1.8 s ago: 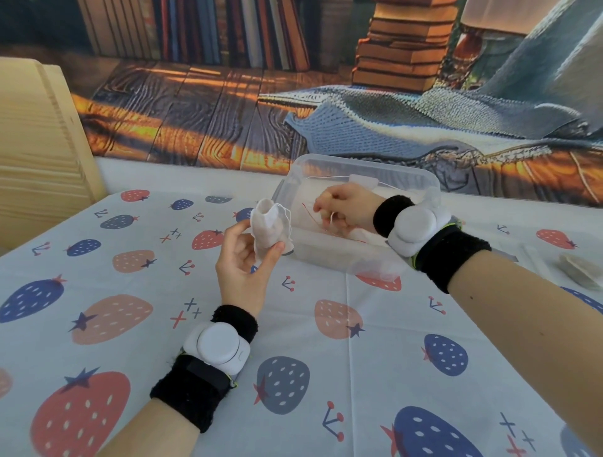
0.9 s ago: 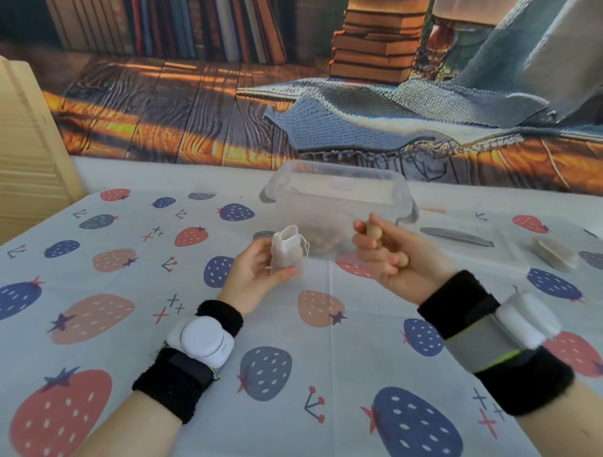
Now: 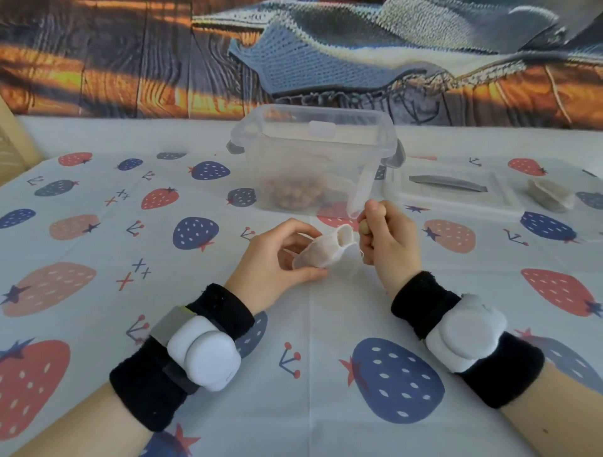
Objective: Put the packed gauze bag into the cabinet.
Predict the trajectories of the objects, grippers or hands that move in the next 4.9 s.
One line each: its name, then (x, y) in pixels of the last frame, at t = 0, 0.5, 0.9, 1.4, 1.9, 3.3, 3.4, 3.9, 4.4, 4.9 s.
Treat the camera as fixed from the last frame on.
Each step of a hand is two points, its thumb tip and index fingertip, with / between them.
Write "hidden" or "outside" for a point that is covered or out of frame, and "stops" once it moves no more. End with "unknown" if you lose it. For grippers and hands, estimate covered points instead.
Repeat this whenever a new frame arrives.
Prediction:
white drawstring gauze bag: (325, 249) (322, 250) (324, 251) (324, 254) (321, 250) (311, 245) (311, 249) (310, 251) (308, 251) (314, 254)
handful of wooden beads: (365, 227) (366, 220) (359, 218) (352, 225) (345, 232) (363, 237) (361, 239) (364, 238) (367, 237) (370, 236)
left hand: (328, 273)/(320, 239) (327, 273)/(312, 241) (329, 276)/(311, 244) (329, 277)/(309, 244) (325, 273)/(306, 243) (325, 256)/(309, 234) (314, 236)/(312, 231) (306, 238)/(306, 233) (307, 239)/(308, 232) (313, 244)/(312, 229)
right hand: (369, 200)/(365, 223) (348, 211)/(346, 230) (351, 209)/(339, 221) (345, 213)/(327, 219) (362, 205)/(345, 210) (331, 224)/(329, 227) (329, 224)/(327, 228) (331, 221)/(328, 233) (325, 232)/(320, 212) (326, 230)/(334, 235)

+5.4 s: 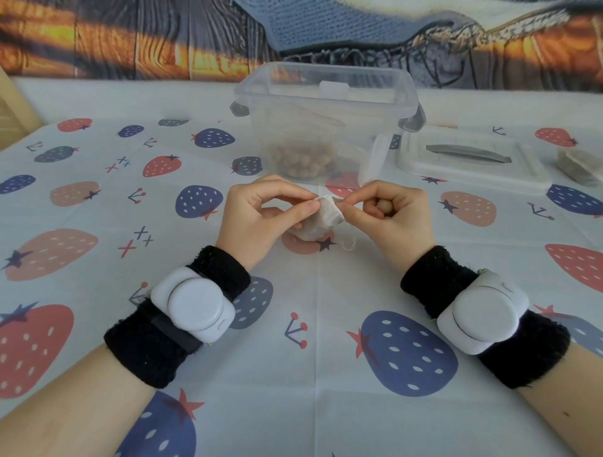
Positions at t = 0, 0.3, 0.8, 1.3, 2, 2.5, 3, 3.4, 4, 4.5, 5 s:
white drawstring gauze bag: (318, 219) (317, 219) (311, 211) (312, 212) (312, 220) (322, 223) (321, 216) (403, 215) (555, 129) (569, 171) (568, 171)
clear plastic storage box: (326, 122) (326, 122) (326, 122) (326, 122) (326, 122) (326, 122) (326, 122) (326, 122) (326, 122) (326, 122) (330, 111)
left hand: (316, 206)/(317, 193) (315, 205)/(315, 197) (300, 190)/(314, 174) (315, 199)/(315, 190) (324, 203)/(338, 203) (325, 199)/(334, 220) (324, 198)/(337, 208) (326, 198)/(342, 185) (427, 169)/(467, 158) (412, 137)/(452, 120) (328, 117)/(347, 122)
right hand: (335, 200)/(343, 205) (339, 195)/(358, 207) (336, 202)/(335, 224) (347, 194)/(347, 216) (362, 180)/(361, 209) (379, 161)/(380, 189) (379, 154)/(384, 182) (413, 130)/(423, 161) outside outside (438, 77)/(435, 123)

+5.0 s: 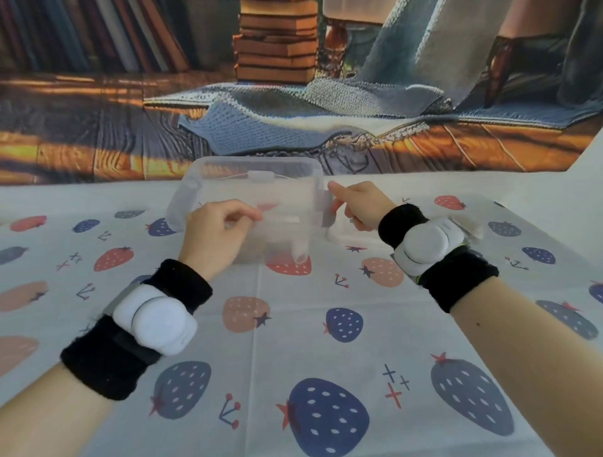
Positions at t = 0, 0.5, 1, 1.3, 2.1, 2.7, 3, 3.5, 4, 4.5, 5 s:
white drawstring gauze bag: hidden (280, 226) (281, 223) (257, 183) (196, 263) (150, 261) (152, 263) (152, 265) (156, 266) (153, 263) (155, 258)
clear plastic storage box: (253, 209) (240, 209) (241, 207) (252, 212) (241, 217) (253, 212) (255, 212) (254, 208) (255, 218) (258, 207) (247, 209)
left hand: (248, 217)/(263, 220) (273, 232)/(270, 214) (271, 218)/(262, 214) (246, 189)/(238, 191) (187, 253)/(184, 258) (141, 249)/(150, 247) (142, 254)/(152, 247) (145, 257)/(152, 245) (149, 257)/(156, 255) (144, 257)/(149, 243) (146, 252)/(147, 243)
right hand: (328, 182)/(332, 213) (306, 199)/(322, 226) (308, 194)/(326, 218) (306, 177)/(312, 202) (235, 205)/(240, 209) (216, 251)/(219, 254) (225, 253)/(224, 259) (221, 239)/(228, 246) (207, 256)/(224, 257) (221, 236)/(229, 245) (211, 204)/(223, 217)

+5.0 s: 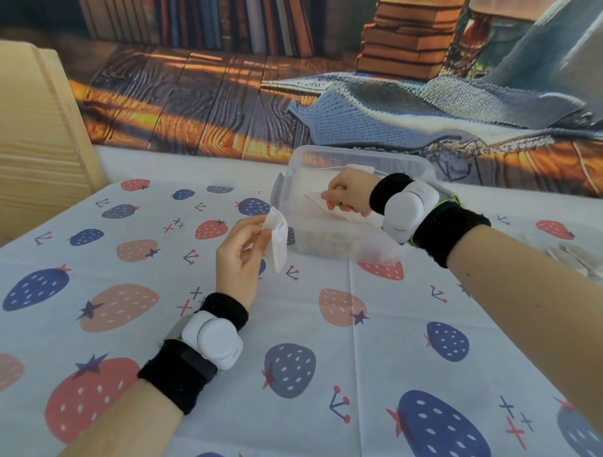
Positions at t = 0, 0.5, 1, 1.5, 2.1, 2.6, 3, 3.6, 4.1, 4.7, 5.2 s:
white drawstring gauze bag: (277, 239) (290, 262) (347, 279) (363, 288) (370, 285) (372, 274) (374, 279) stops
handful of wooden beads: hidden (362, 205) (396, 271) hidden hidden hidden (397, 267) (418, 284) (399, 262) (408, 290) (402, 274)
left hand: (267, 232)/(275, 224) (283, 249)/(284, 243) (338, 273)/(340, 258) (357, 277)/(360, 276) (359, 274)/(361, 273) (362, 277)/(360, 271) (366, 280)/(363, 275) stops
right hand: (323, 193)/(335, 209) (350, 181)/(343, 198) (391, 261)/(385, 264) (403, 254)/(396, 272) (398, 256)/(389, 264) (405, 259)/(397, 266) (389, 262)/(389, 242) (414, 276)/(412, 267) (403, 253)/(404, 269) (407, 279)/(401, 263) (407, 259)/(408, 263)

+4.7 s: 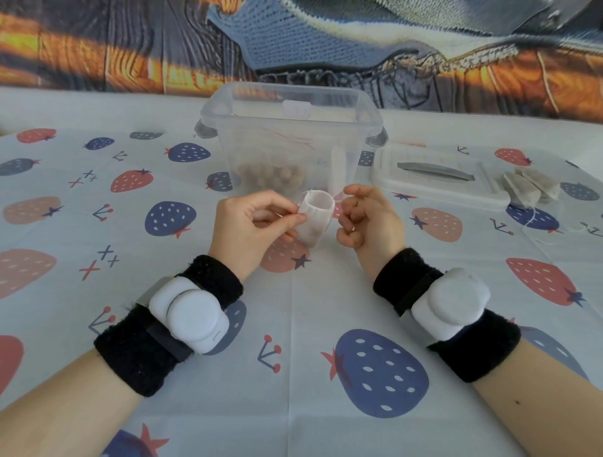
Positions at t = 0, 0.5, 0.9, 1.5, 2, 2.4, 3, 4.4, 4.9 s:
white drawstring gauze bag: (315, 218) (315, 217) (314, 218) (315, 218) (316, 219) (312, 218) (308, 216) (280, 214) (226, 220)
handful of wooden beads: (354, 226) (344, 208) (334, 190) (360, 218) (361, 217) hidden hidden hidden hidden
left hand: (302, 218)/(297, 215) (303, 217)/(298, 215) (303, 218)/(298, 215) (302, 218)/(297, 217) (303, 218)/(298, 216) (303, 219)/(299, 214) (300, 214)/(295, 211) (258, 211)/(259, 207) (211, 199)/(207, 199)
right hand: (354, 215)/(345, 197) (353, 192)/(352, 196) (332, 188)/(327, 184) (357, 214)/(354, 186) (357, 201)/(348, 199) (328, 195)/(338, 173) (327, 208)/(310, 203) (339, 143)/(315, 107) (297, 124)/(272, 119)

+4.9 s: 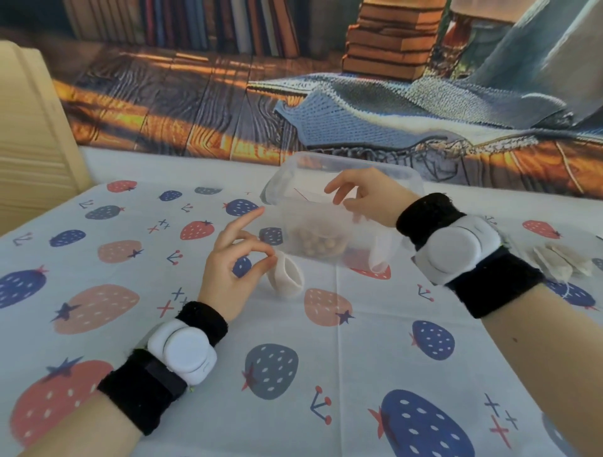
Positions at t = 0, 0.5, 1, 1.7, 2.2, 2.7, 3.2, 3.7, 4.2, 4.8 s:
white drawstring gauze bag: (285, 275) (283, 278) (285, 276) (284, 278) (287, 280) (286, 280) (280, 272) (294, 284) (295, 270) (302, 282)
handful of wooden beads: hidden hidden (314, 237) hidden hidden hidden hidden (354, 259) (367, 281) (349, 297)
left hand: (273, 256)/(274, 256) (275, 257)/(274, 260) (272, 257)/(273, 260) (275, 259)/(275, 259) (276, 262)/(276, 262) (278, 261)/(277, 260) (272, 253)/(272, 254) (280, 271)/(281, 272) (278, 264)/(281, 264) (294, 280)/(295, 279)
right hand: (348, 198)/(327, 193) (316, 236)/(304, 237) (305, 245)/(300, 236) (304, 246)/(309, 248) (303, 247)/(309, 253) (306, 236)/(303, 239) (340, 161)/(335, 168) (350, 228)/(346, 239) (362, 251)/(355, 261) (323, 282)/(326, 286)

